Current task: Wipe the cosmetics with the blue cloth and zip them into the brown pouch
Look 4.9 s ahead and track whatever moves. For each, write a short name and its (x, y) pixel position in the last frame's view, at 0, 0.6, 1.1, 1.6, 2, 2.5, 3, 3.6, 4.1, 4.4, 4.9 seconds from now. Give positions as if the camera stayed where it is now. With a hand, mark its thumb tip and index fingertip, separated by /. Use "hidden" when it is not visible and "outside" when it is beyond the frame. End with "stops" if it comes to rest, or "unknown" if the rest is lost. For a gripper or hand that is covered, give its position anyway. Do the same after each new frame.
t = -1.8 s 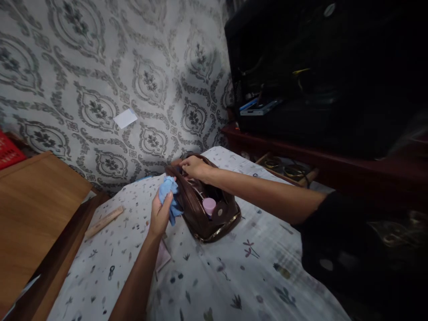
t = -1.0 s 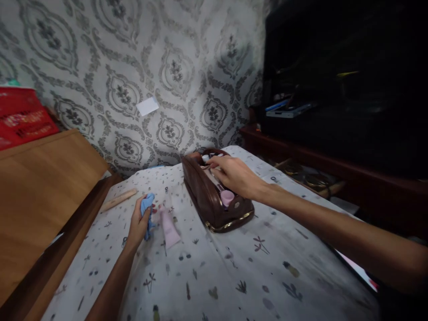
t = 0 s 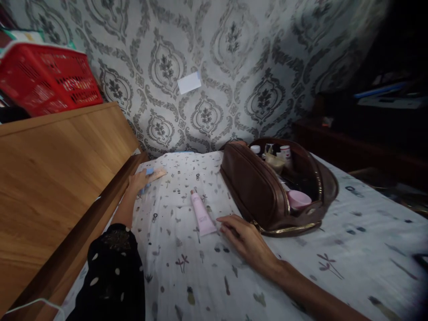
blue cloth: (148, 174) (161, 186) (169, 202) (197, 195) (193, 201) (193, 208) (196, 210) (193, 214) stops
pink cosmetic tube: (203, 214) (203, 214) (198, 212) (198, 218) (203, 220) (212, 231) (214, 227) (221, 217) (219, 221) (220, 230) (218, 236)
beige cosmetic tube: (156, 176) (155, 200) (168, 225) (163, 213) stops
left hand: (150, 175)/(148, 172) (158, 190)/(157, 182) (170, 206)/(167, 207) (191, 200)/(192, 195) (197, 201)/(196, 198) (204, 207)/(199, 201) (204, 205)/(202, 212) (196, 212)/(196, 193) (196, 203)/(197, 207) (198, 207)/(195, 203) (197, 208)/(195, 203)
right hand: (224, 226)/(215, 223) (220, 229)/(212, 226) (198, 235)/(198, 218) (197, 227)/(198, 210) (204, 240)/(206, 213) (214, 236)/(208, 226) (219, 243)/(211, 221) (222, 230)/(220, 218) (218, 235)/(218, 221) (215, 229)/(213, 220) (211, 240)/(212, 224)

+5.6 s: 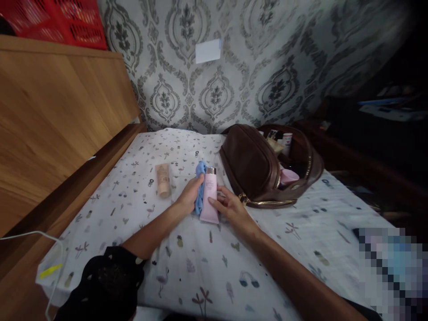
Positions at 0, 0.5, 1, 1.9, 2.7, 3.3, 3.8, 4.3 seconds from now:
blue cloth: (200, 184) (207, 180) (206, 184) (187, 179) (196, 179) (196, 178) (199, 176) (183, 178)
pink cosmetic tube: (210, 196) (214, 195) (203, 203) (205, 186) (209, 186) (209, 187) (212, 188) (206, 183)
left hand: (205, 171)/(210, 180) (219, 185)/(219, 184) (214, 191)/(217, 184) (191, 175)/(196, 174) (195, 179)/(197, 179) (196, 178)/(199, 175) (197, 181)/(200, 174) (188, 164)/(184, 163)
right hand: (208, 198)/(208, 190) (210, 194)/(216, 197) (222, 185)/(220, 188) (221, 187)/(225, 184) (218, 189)/(220, 180) (219, 188)/(220, 187) (220, 184)/(221, 196) (219, 186)/(214, 194)

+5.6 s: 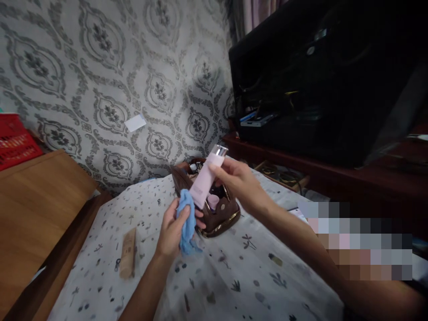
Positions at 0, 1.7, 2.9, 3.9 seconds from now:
blue cloth: (188, 223) (206, 241) (101, 242) (153, 263)
pink cosmetic tube: (207, 177) hidden (197, 181) (197, 181)
beige cosmetic tube: (128, 253) (128, 253) (128, 253) (143, 246)
left hand: (192, 204)/(190, 204) (212, 237)/(212, 236) (106, 237)/(106, 235) (163, 252)/(167, 245)
right hand: (205, 166)/(205, 171) (190, 172)/(190, 171) (158, 244)/(153, 246) (164, 266)/(168, 236)

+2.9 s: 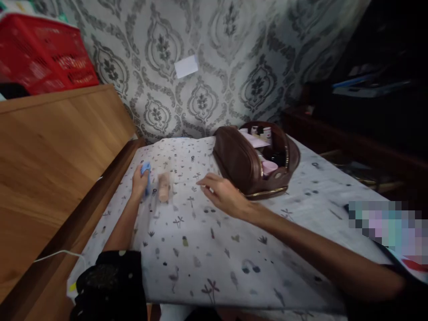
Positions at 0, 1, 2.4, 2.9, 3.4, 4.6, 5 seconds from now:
blue cloth: (146, 172) (189, 199) (181, 183) (178, 194) (189, 193) (189, 196) (159, 206)
beige cosmetic tube: (164, 186) (181, 185) (195, 195) (192, 199) (195, 202) (192, 207) (195, 206)
left hand: (150, 169)/(149, 169) (200, 194)/(202, 192) (179, 182)/(180, 185) (178, 188)/(178, 195) (188, 191)/(188, 196) (189, 191)/(186, 200) (187, 192)/(184, 200)
right hand: (203, 186)/(196, 186) (198, 205)/(205, 185) (199, 199)/(203, 195) (200, 201)/(200, 193) (197, 207)/(200, 197) (200, 212)/(195, 210) (199, 210)/(200, 202)

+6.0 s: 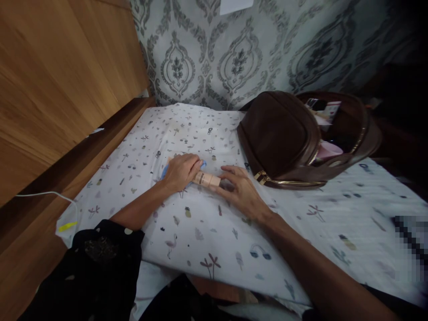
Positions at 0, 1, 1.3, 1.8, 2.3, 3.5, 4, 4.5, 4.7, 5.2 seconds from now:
blue cloth: (166, 169) (166, 170) (166, 170) (157, 173) (190, 187) (173, 210) (170, 208) (172, 206) (171, 206) (209, 193)
beige cosmetic tube: (207, 181) (207, 183) (207, 183) (204, 186) (198, 192) (197, 190) (192, 189) (193, 189) (195, 187) (170, 190)
left hand: (201, 160)/(195, 169) (202, 162)/(197, 169) (202, 162)/(197, 168) (198, 171)/(195, 173) (187, 185)/(182, 188) (181, 181)/(181, 185) (175, 198)/(177, 177) (179, 195)/(177, 180) (177, 190)/(175, 179) (217, 199)/(214, 175)
right hand: (211, 185)/(215, 182) (215, 178)/(215, 187) (208, 190)/(214, 181) (204, 196)/(210, 184) (204, 189)/(203, 192) (204, 196)/(204, 188) (203, 198)/(202, 181) (207, 186)/(209, 190) (207, 181)/(213, 190) (208, 191)/(212, 188)

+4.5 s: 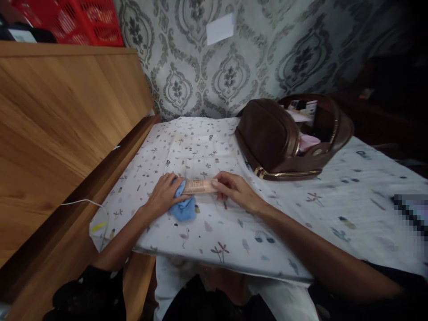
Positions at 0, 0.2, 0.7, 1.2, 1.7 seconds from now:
blue cloth: (183, 205) (182, 205) (214, 189) (188, 193) (208, 191)
beige cosmetic tube: (199, 186) (201, 185) (180, 188) (207, 179) (227, 163)
left hand: (188, 195)/(185, 182) (186, 190)/(184, 181) (221, 194)/(216, 174) (194, 191)/(186, 183) (217, 175)/(205, 173)
right hand: (210, 181)/(214, 187) (210, 178)/(217, 186) (211, 185)/(215, 184) (214, 179)/(211, 174) (240, 158)/(229, 156)

